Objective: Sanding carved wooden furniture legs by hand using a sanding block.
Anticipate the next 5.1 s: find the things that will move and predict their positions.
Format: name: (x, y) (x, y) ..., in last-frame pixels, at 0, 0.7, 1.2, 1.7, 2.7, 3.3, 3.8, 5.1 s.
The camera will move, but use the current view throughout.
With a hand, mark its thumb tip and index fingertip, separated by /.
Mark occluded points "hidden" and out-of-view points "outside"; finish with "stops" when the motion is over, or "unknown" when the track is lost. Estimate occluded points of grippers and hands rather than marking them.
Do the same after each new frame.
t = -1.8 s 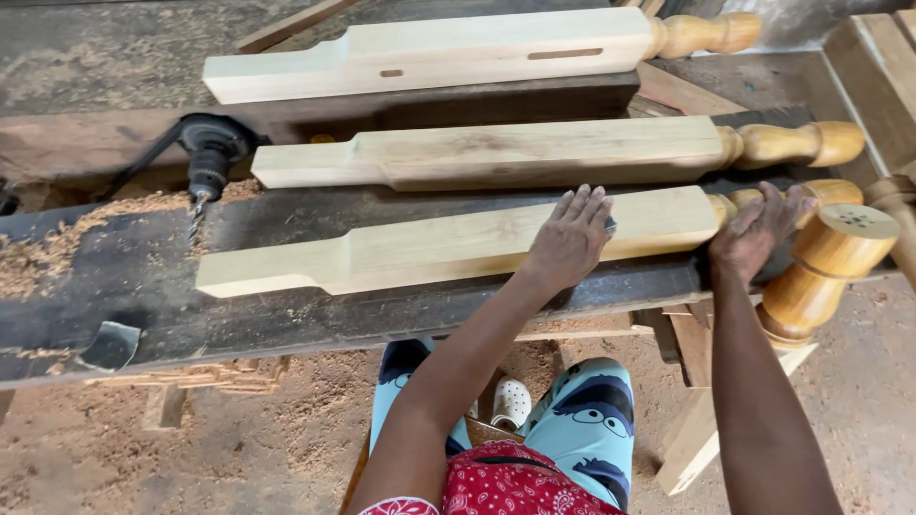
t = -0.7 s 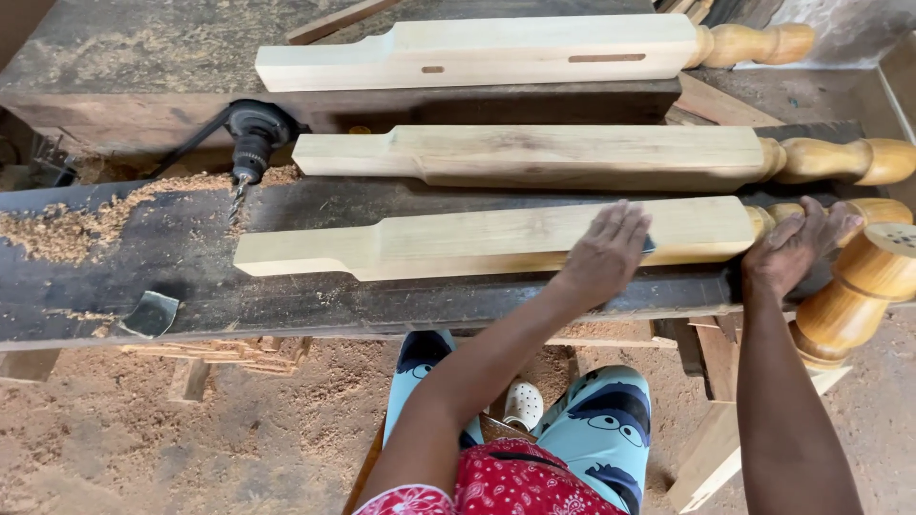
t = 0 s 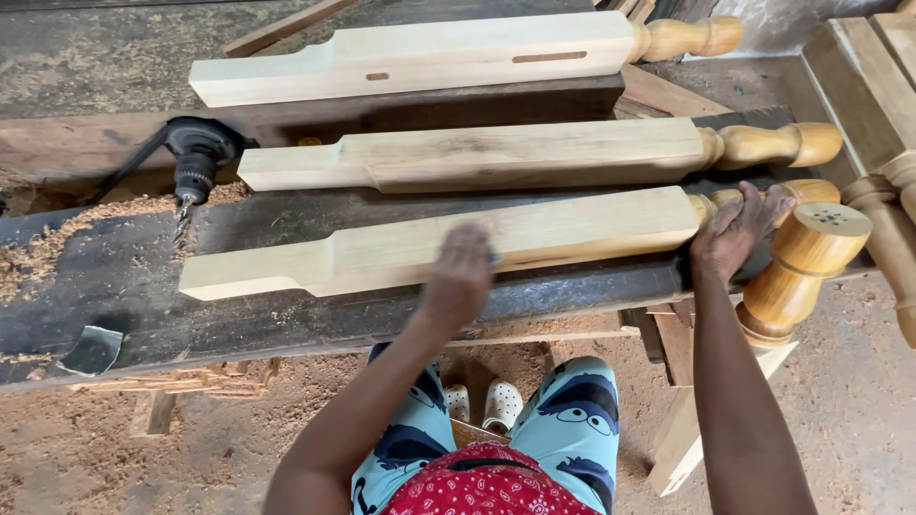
dark sanding block: (484, 253) (489, 248) (406, 276) (372, 285) (328, 299) (357, 273) (216, 290) (328, 263)
left hand: (495, 259)/(485, 235) (500, 250)/(495, 226) (412, 283)/(398, 251) (379, 302)/(369, 267) (336, 310)/(327, 289) (364, 285)/(352, 259) (234, 294)/(237, 263) (323, 273)/(324, 253)
right hand: (737, 200)/(744, 184) (742, 200)/(750, 182) (577, 210)/(601, 181) (396, 260)/(411, 213) (569, 217)/(597, 179) (406, 243)/(416, 215) (404, 239)/(421, 219) (397, 229)/(425, 226)

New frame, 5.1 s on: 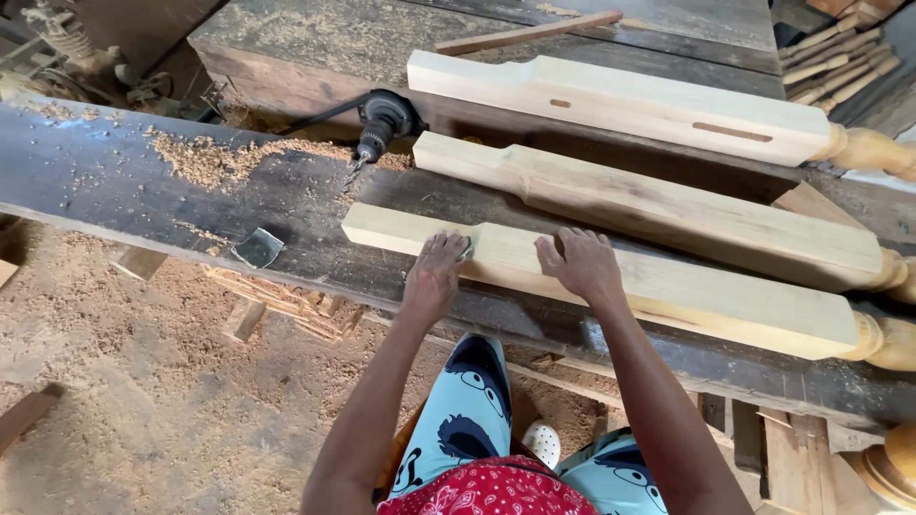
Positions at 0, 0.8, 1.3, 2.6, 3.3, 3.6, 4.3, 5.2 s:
dark sanding block: (459, 249) (425, 227) (467, 234) (468, 240) (457, 243) (460, 256) (443, 254) (465, 241)
left hand: (453, 256)/(459, 239) (417, 242)/(440, 208) (434, 241)/(459, 211) (462, 245)/(472, 225) (454, 251)/(464, 232) (458, 270)/(467, 247) (436, 261)/(448, 240) (448, 245)/(461, 226)

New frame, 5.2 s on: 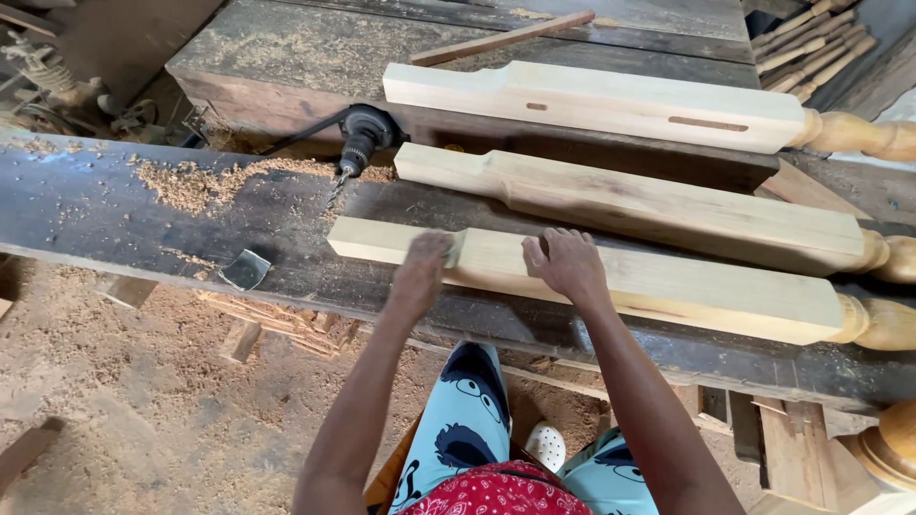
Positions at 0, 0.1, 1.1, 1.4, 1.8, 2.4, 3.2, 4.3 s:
dark sanding block: (445, 250) (453, 244) (447, 247) (457, 249) (440, 264) (444, 265) (422, 255) (455, 236)
left hand: (428, 255)/(441, 235) (451, 251)/(458, 233) (439, 252)/(450, 230) (446, 256)/(455, 237) (419, 280)/(437, 251) (432, 282)/(443, 253) (414, 260)/(426, 242) (450, 239)/(454, 221)

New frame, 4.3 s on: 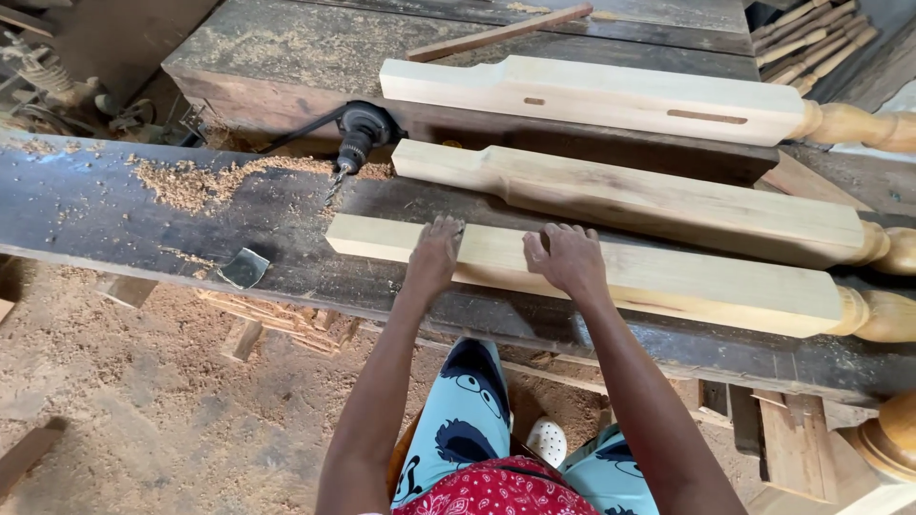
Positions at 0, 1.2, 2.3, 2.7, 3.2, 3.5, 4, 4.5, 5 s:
dark sanding block: (454, 236) (447, 230) (513, 231) (392, 216) (305, 220) (302, 217) (297, 212) (266, 307) (261, 326)
left hand: (449, 239)/(453, 221) (443, 237)/(457, 222) (511, 232)/(512, 223) (391, 219)/(401, 226) (284, 219)/(298, 215) (293, 216)/(307, 216) (246, 240)/(270, 228) (247, 308)/(255, 304) (237, 327)/(248, 323)
right hand: (529, 236)/(549, 244) (532, 236)/(549, 245) (550, 221)/(555, 216) (551, 221)/(554, 218) (879, 22)/(843, 6) (327, 170)/(330, 144) (401, 149)/(391, 153) (428, 289)/(463, 239) (393, 292)/(416, 237)

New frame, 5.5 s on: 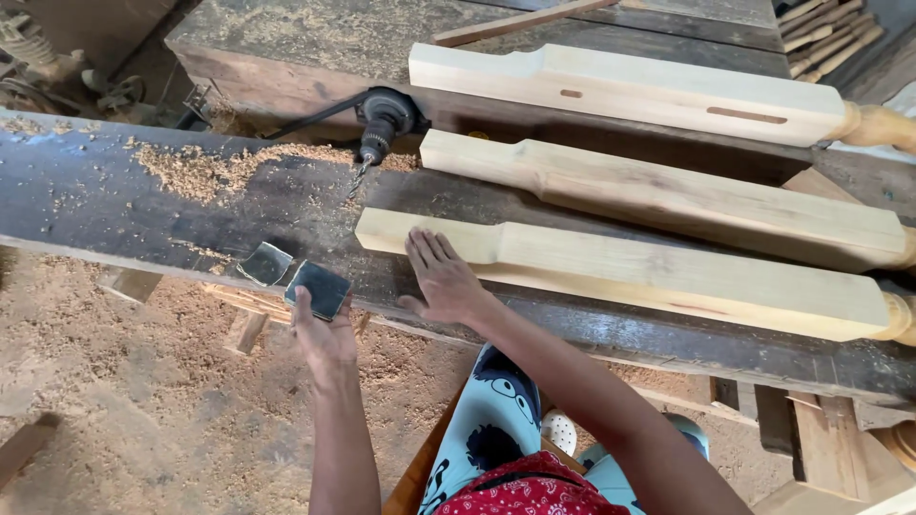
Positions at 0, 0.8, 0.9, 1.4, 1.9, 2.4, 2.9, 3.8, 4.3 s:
dark sanding block: (318, 290) (436, 244) (468, 255) (351, 232) (458, 247) (439, 222) (445, 233) hidden hidden
left hand: (299, 286)/(302, 276) (431, 253)/(436, 224) (458, 263)/(463, 236) (374, 234)/(371, 211) (460, 255)/(462, 233) (441, 210)/(447, 198) (449, 191)/(438, 215) (446, 194)/(429, 216) (451, 193)/(448, 190)
right hand: (400, 295)/(418, 235) (590, 206)/(594, 191) (624, 210)/(621, 212) (612, 224)/(618, 229) (611, 222)/(615, 225) (610, 222)/(615, 224) (610, 221)/(615, 224) (617, 223)/(623, 240) (619, 225)/(625, 238)

